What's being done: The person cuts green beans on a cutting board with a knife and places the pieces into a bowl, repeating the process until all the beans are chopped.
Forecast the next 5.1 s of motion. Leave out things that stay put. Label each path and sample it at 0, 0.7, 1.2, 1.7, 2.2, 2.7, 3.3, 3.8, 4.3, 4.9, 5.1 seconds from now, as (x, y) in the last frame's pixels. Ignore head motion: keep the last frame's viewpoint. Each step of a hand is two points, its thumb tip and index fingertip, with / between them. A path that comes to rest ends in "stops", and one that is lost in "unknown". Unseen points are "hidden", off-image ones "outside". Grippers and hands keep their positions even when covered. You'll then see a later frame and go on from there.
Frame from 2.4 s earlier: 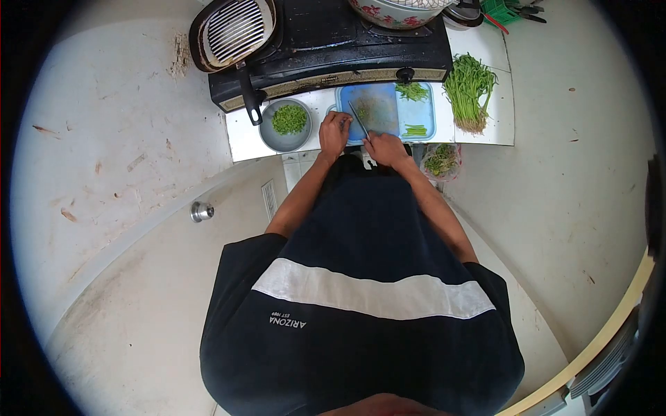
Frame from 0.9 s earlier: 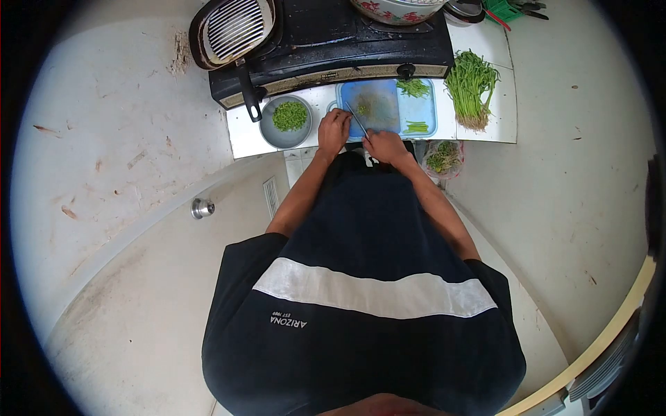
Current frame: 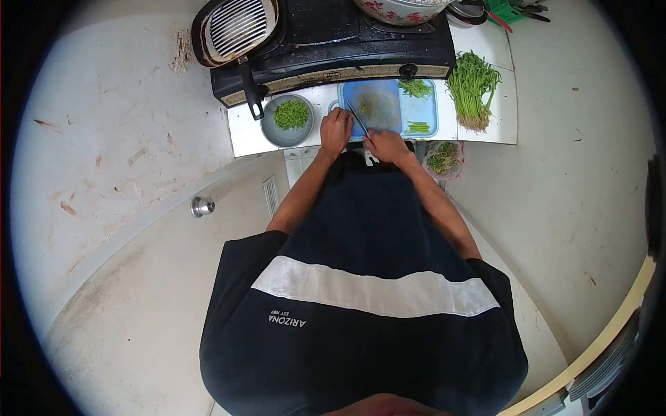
kitchen knife: (361, 125) (363, 124) (361, 126) (375, 116) (374, 120) (388, 121) (434, 136) (440, 155) (435, 152) stops
left hand: (351, 118)/(350, 116) (350, 119)/(350, 118) (349, 122)/(349, 120) (349, 120)/(349, 114) (369, 128)/(379, 114) (358, 117)/(370, 98) (400, 120)/(403, 114) (413, 136)/(419, 132) stops
right hand: (365, 139)/(372, 138) (365, 138)/(373, 137) (364, 141)/(372, 140) (378, 130)/(386, 126) (384, 132)/(391, 124) (399, 139)/(410, 134) (435, 154)/(440, 161) (444, 169)/(445, 167) (441, 161)/(438, 153) stops

